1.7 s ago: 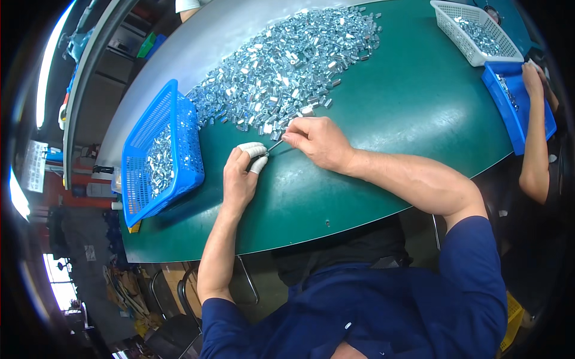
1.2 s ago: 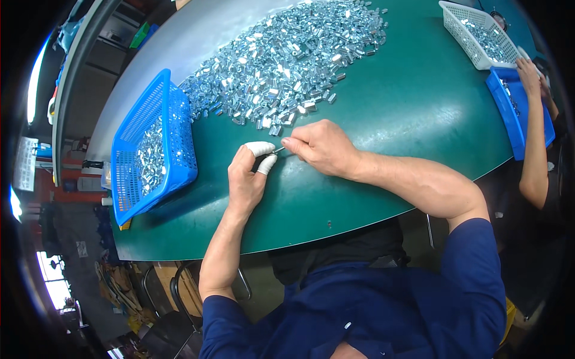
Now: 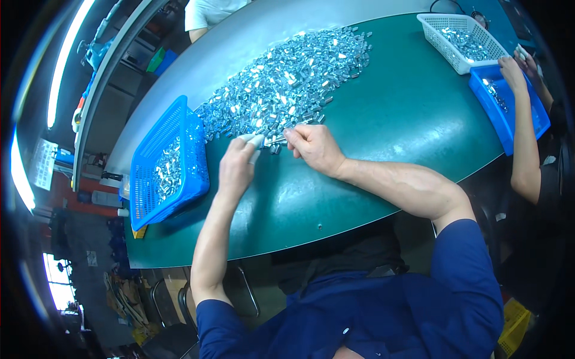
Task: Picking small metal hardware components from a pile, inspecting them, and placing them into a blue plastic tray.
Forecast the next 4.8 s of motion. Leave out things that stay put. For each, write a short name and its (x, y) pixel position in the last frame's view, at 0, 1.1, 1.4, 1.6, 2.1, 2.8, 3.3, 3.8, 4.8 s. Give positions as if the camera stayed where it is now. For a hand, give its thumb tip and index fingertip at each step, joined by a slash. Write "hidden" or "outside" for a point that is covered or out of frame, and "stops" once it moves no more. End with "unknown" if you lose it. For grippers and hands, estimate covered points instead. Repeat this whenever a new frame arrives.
thin metal rod tool: (279, 141) (281, 159) (282, 168) (280, 165) (283, 135) (277, 150) (276, 152) (280, 160) (277, 160)
small silver metal sleeve: (261, 146) (274, 168) (279, 171) (278, 170) hidden hidden hidden hidden hidden
small silver metal sleeve: hidden hidden hidden hidden hidden (256, 148) (267, 158) (276, 163) (273, 162)
left hand: (251, 152)/(254, 137) (278, 173)/(273, 164) (282, 175)/(278, 166) (282, 175)/(278, 167) (202, 163)/(196, 158) (256, 154)/(255, 144) (264, 162)/(261, 155) (276, 167)/(271, 160) (274, 168)/(270, 160)
right hand: (287, 130)/(294, 148) (285, 152)/(291, 156) (285, 165)/(292, 166) (280, 162)/(292, 166) (290, 123)/(297, 146) (284, 141)/(292, 156) (284, 148)/(287, 153) (280, 155)/(293, 169) (276, 154)/(288, 167)

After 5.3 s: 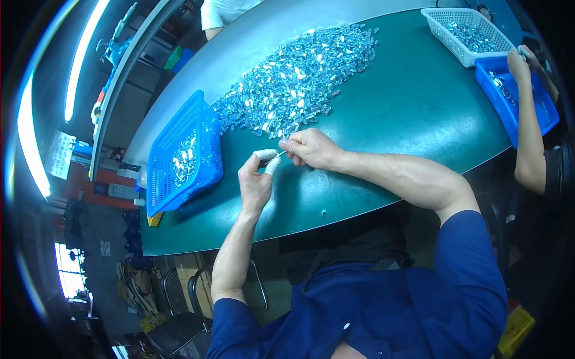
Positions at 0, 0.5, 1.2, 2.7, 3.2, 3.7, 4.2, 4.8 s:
thin metal rod tool: (283, 153) (283, 127) (283, 141) (289, 156) (288, 158) (282, 157) (284, 139) (283, 150)
small silver metal sleeve: hidden hidden (258, 138) (286, 160) (286, 161) (271, 161) hidden hidden
left hand: (278, 160)/(274, 153) (191, 146)/(186, 137) (255, 144)/(250, 137) (287, 167)/(284, 158) (287, 166)/(285, 159) (273, 165)/(268, 157) (203, 141)/(197, 130) (259, 150)/(256, 141)
right hand: (281, 144)/(291, 158) (294, 121)/(298, 135) (291, 132)/(299, 144) (289, 148)/(302, 161) (291, 157)/(297, 154) (286, 145)/(298, 160) (294, 129)/(302, 145) (290, 140)/(299, 152)

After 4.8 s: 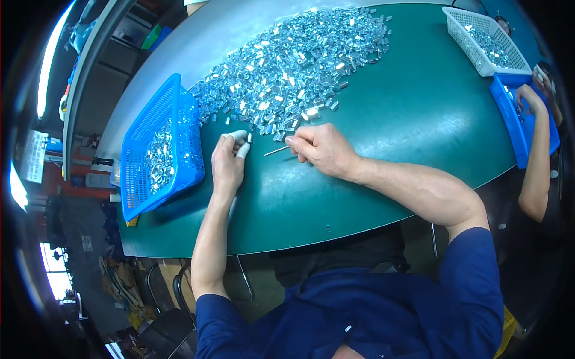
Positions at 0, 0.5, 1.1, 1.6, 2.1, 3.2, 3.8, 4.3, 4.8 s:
thin metal rod tool: (279, 150) (278, 148) (281, 149) (284, 151) (285, 154) (279, 146) (278, 155) (277, 160) (282, 163)
small silver metal sleeve: (250, 138) (264, 151) (270, 153) (278, 152) (279, 155) hidden hidden hidden hidden
small silver metal sleeve: hidden hidden hidden hidden hidden (233, 138) (268, 158) (269, 164) (278, 166)
left hand: (246, 145)/(243, 134) (257, 151)/(259, 143) (267, 157)/(263, 151) (277, 158)/(272, 148) (279, 160)/(275, 152) (230, 141)/(231, 134) (267, 167)/(265, 155) (273, 166)/(268, 158) (275, 173)/(272, 163)
right hand: (288, 139)/(297, 153) (287, 141)/(293, 145) (288, 143)/(296, 151) (290, 148)/(290, 152) (283, 142)/(297, 163) (286, 134)/(297, 155) (286, 149)/(299, 160) (284, 159)/(298, 161) (285, 162)/(299, 163)

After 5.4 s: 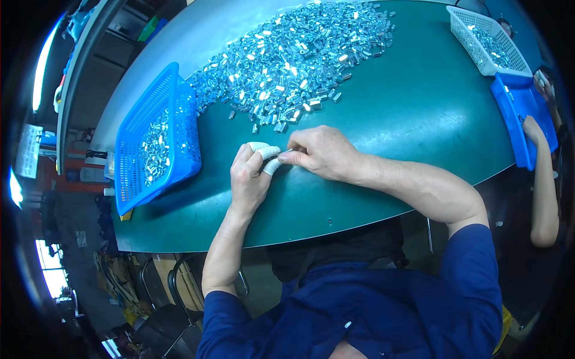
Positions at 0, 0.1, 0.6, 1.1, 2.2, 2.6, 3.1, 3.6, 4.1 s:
thin metal rod tool: (287, 152) (284, 154) (279, 153) (276, 138) (286, 150) (283, 152) (280, 153) (276, 131) (278, 134)
small silver metal sleeve: (232, 115) (232, 115) (232, 115) (232, 115) (279, 155) (280, 154) (276, 157) hidden hidden
left hand: (279, 161)/(276, 151) (278, 162)/(275, 152) (270, 162)/(266, 153) (212, 122)/(206, 113) (277, 162)/(272, 154) (276, 160)/(272, 153) (275, 161)/(271, 151) (223, 156)/(216, 151) (225, 116)/(226, 104)
right hand: (283, 154)/(297, 154) (285, 156)/(293, 149) (282, 146)/(296, 149) (290, 129)/(296, 133) (289, 141)/(301, 142) (285, 149)/(299, 151) (285, 154)/(291, 151) (289, 124)/(296, 144) (286, 124)/(296, 142)

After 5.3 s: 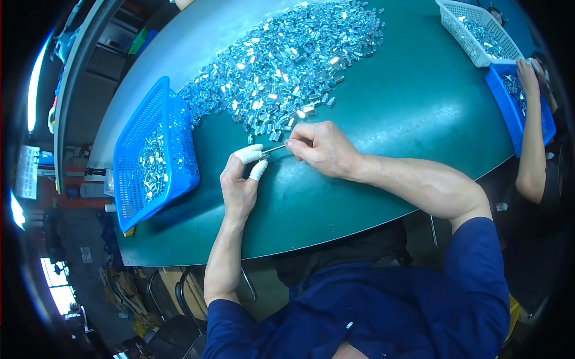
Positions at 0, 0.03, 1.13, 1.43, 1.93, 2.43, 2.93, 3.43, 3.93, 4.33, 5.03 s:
thin metal rod tool: (277, 148) (276, 148) (275, 161) (280, 127) (273, 139) (273, 155) (279, 159) (270, 144) (269, 146) (273, 146) (277, 157)
small silver metal sleeve: (251, 139) (251, 139) (251, 139) (251, 139) (248, 149) (263, 159) (278, 166) (222, 161) hidden hidden hidden
small silver metal sleeve: hidden hidden hidden hidden (244, 141) (244, 141) (244, 141) (244, 141) (227, 141) (267, 153) (279, 162)
left hand: (264, 163)/(259, 155) (264, 163)/(260, 155) (268, 168)/(264, 161) (159, 160)/(150, 154) (243, 154)/(244, 141) (260, 163)/(258, 155) (280, 170)/(277, 161) (217, 164)/(212, 158) (221, 143)/(214, 138) (256, 159)/(253, 148) (272, 165)/(268, 158)
right hand: (287, 144)/(296, 150) (287, 144)/(297, 150) (278, 150)/(291, 167) (292, 117)/(297, 141) (284, 128)/(292, 148) (282, 150)/(291, 153) (278, 158)/(291, 165) (282, 140)/(290, 144) (281, 136)/(288, 144) (285, 137)/(289, 142) (279, 152)/(297, 164)

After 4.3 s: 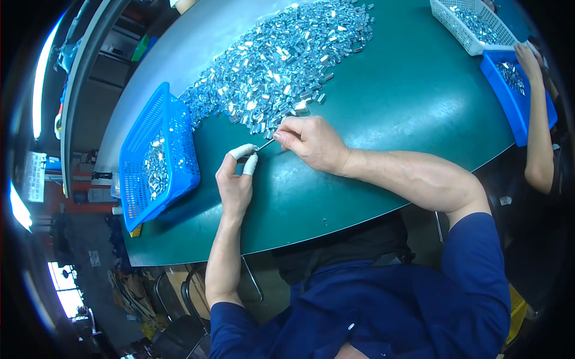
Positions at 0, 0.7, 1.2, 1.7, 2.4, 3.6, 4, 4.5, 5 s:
thin metal rod tool: (267, 144) (271, 154) (271, 155) (264, 148) (269, 139) (270, 165) (270, 169) stops
small silver metal sleeve: (256, 149) (265, 156) (263, 161) (238, 166) hidden hidden hidden hidden hidden
left hand: (253, 157)/(250, 146) (267, 162)/(264, 155) (268, 165)/(263, 154) (233, 166)/(227, 158) (232, 122)/(228, 107) (264, 178)/(259, 172) (269, 179)/(265, 172) stops
right hand: (278, 134)/(283, 139) (273, 149)/(292, 161) (274, 153)/(278, 151) (271, 134)/(285, 154) (275, 129)/(288, 146) (275, 156)/(283, 161) (269, 167)/(286, 174) (280, 172)/(279, 166) (271, 172)/(283, 171)

